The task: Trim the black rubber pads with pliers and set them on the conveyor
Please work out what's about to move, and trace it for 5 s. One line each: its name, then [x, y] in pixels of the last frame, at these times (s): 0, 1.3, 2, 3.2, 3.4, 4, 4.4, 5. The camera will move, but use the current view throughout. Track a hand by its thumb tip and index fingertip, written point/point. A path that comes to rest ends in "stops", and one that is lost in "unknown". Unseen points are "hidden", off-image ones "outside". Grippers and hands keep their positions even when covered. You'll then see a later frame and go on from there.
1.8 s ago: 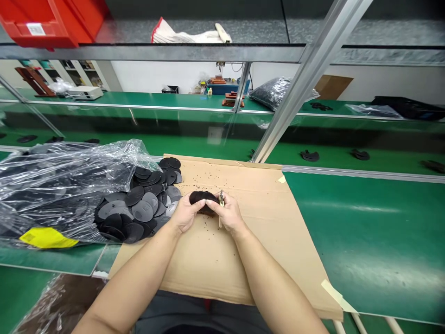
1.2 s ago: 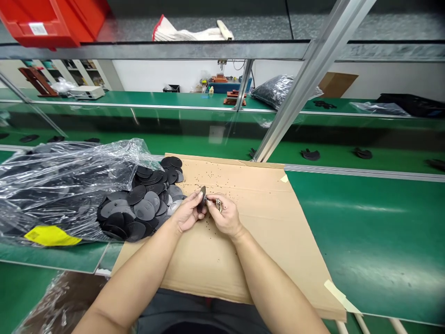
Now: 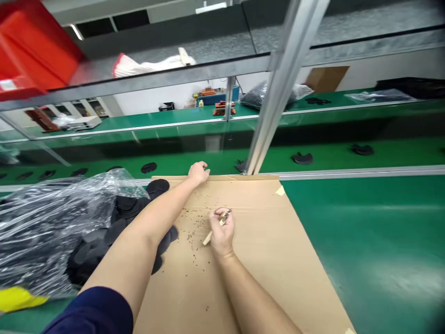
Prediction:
cream-handled pliers: [220, 222] hidden [195, 230] [200, 227] [197, 228] [194, 233] [190, 235] [190, 236]
curved black rubber pad: [241, 167] [167, 225] [164, 229] [166, 218] [164, 215] [165, 227] [169, 232] [172, 232]
left hand: [210, 171]/[208, 167] [175, 218]/[173, 210] [172, 220]/[173, 211] [170, 216]/[167, 208] [169, 214]/[166, 210] [172, 218]/[174, 211] [177, 221]/[180, 215] [178, 221]/[181, 215]

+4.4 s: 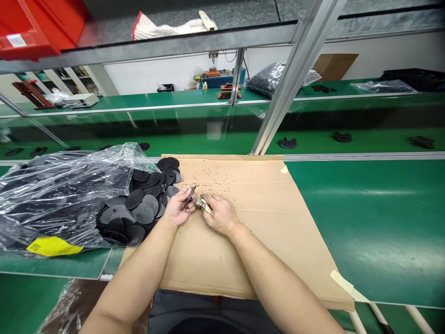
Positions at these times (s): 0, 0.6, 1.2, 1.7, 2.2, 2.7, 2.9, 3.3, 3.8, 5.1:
cream-handled pliers: [203, 204] [203, 205] [203, 205] [202, 204] [218, 193] [224, 178] [197, 166] [175, 172] [228, 169] [217, 194]
curved black rubber pad: [188, 198] [191, 198] [191, 198] [192, 197] [193, 186] [207, 190] [212, 193] [208, 197] [201, 186] [201, 197]
flat black rubber disc: hidden hidden hidden hidden hidden hidden hidden [174, 166] [223, 170] [199, 193]
left hand: [193, 191]/[194, 186] [194, 191]/[195, 187] [195, 191]/[195, 187] [194, 191]/[194, 187] [191, 188]/[189, 182] [205, 197]/[202, 189] [208, 201]/[206, 194] [205, 204]/[206, 196] [194, 187]/[196, 183] [203, 199]/[203, 190]
right hand: [205, 208]/[200, 197] [207, 209]/[201, 199] [207, 210]/[201, 200] [209, 208]/[202, 201] [213, 197]/[211, 188] [214, 179]/[216, 172] [195, 172]/[194, 167] [170, 178]/[173, 175] [210, 169]/[216, 167] [203, 194]/[208, 198]

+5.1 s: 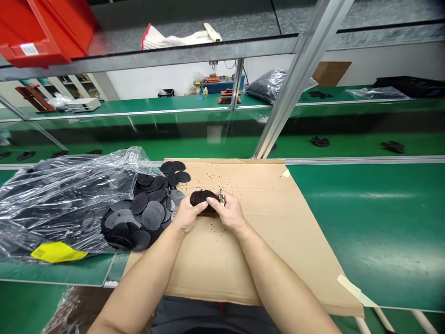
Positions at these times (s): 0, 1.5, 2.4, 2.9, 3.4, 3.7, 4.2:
cream-handled pliers: [222, 198] [230, 196] [240, 191] [245, 192] [233, 189] [226, 190] [211, 201]
curved black rubber pad: [204, 201] [198, 194] [168, 149] stops
curved black rubber pad: [273, 148] hidden hidden hidden [220, 152] [197, 193] [189, 194]
flat black rubber disc: [202, 197] [198, 193] [168, 149] stops
left hand: [208, 203]/[207, 194] [203, 193]/[199, 186] [234, 151]/[230, 146] unknown
right hand: [208, 198]/[213, 202] [220, 192]/[220, 188] [235, 184]/[231, 186] [243, 185]/[235, 189] [223, 185]/[231, 177] [218, 191]/[223, 176] [208, 204]/[206, 190]

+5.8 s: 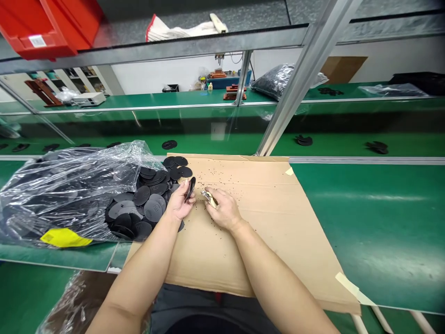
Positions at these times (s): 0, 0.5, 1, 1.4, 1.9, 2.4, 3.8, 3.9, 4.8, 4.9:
cream-handled pliers: [209, 198] [204, 202] [203, 201] [202, 202] [209, 196] [214, 195] [167, 187] [185, 178] [222, 189] [222, 192]
curved black rubber pad: [190, 188] [190, 194] [190, 195] [186, 193] [180, 192] [186, 194] hidden hidden [206, 195] [205, 195]
flat black rubber disc: hidden hidden hidden hidden hidden hidden [177, 192] [188, 180] [204, 190] [204, 190]
right hand: [209, 202]/[204, 189] [206, 207]/[200, 195] [209, 207]/[201, 197] [208, 206]/[200, 198] [210, 202]/[206, 187] [209, 198]/[208, 182] [167, 193]/[166, 188] [177, 183]/[180, 177] [213, 192]/[215, 189] [212, 192]/[214, 192]

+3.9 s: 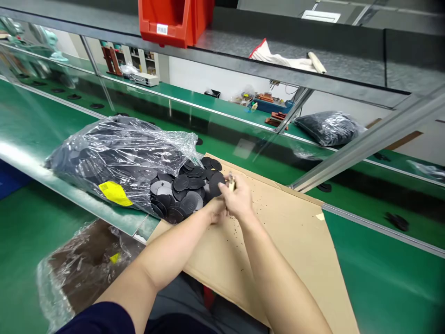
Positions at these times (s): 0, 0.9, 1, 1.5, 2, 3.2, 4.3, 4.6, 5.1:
cream-handled pliers: [231, 184] [257, 207] [257, 209] [261, 211] [254, 216] [272, 212] [277, 214] [270, 209] [264, 205]
curved black rubber pad: hidden [223, 203] [222, 203] [222, 202] [219, 200] hidden [210, 146] stops
curved black rubber pad: [325, 187] [325, 187] [325, 187] [325, 187] [325, 187] [325, 187] [311, 172] [306, 168] [278, 205]
flat black rubber disc: [216, 184] [223, 198] [222, 198] [222, 198] [219, 200] hidden [210, 146] stops
right hand: [222, 185]/[225, 180] [249, 206]/[249, 204] [249, 206]/[247, 207] [250, 207]/[253, 214] [247, 210]/[243, 205] [268, 203]/[263, 202] [275, 205]/[269, 207] [267, 200]/[267, 200] [259, 202]/[264, 192]

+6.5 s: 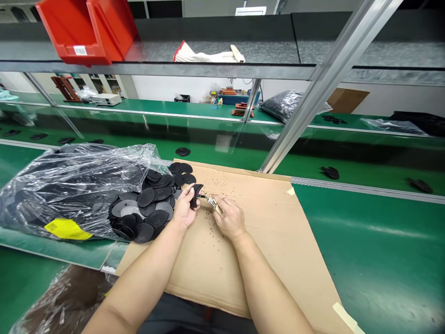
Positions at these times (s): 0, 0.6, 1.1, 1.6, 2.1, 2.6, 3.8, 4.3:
cream-handled pliers: [213, 203] [214, 204] [218, 202] [220, 202] [209, 209] [207, 211] [234, 198] [155, 210]
curved black rubber pad: [195, 194] [198, 194] [198, 193] [209, 194] [205, 201] [207, 202] [201, 196] hidden
left hand: [196, 187]/[194, 184] [196, 187]/[193, 183] [199, 192]/[193, 183] [200, 191]/[200, 189] [197, 190]/[199, 190] [200, 191]/[201, 191] [204, 193]/[201, 187] unknown
right hand: [217, 208]/[211, 196] [215, 210]/[209, 197] [212, 207]/[212, 195] [213, 205]/[214, 193] [210, 215]/[203, 203] [209, 217]/[203, 204] [225, 204]/[221, 192] [163, 216]/[157, 214]

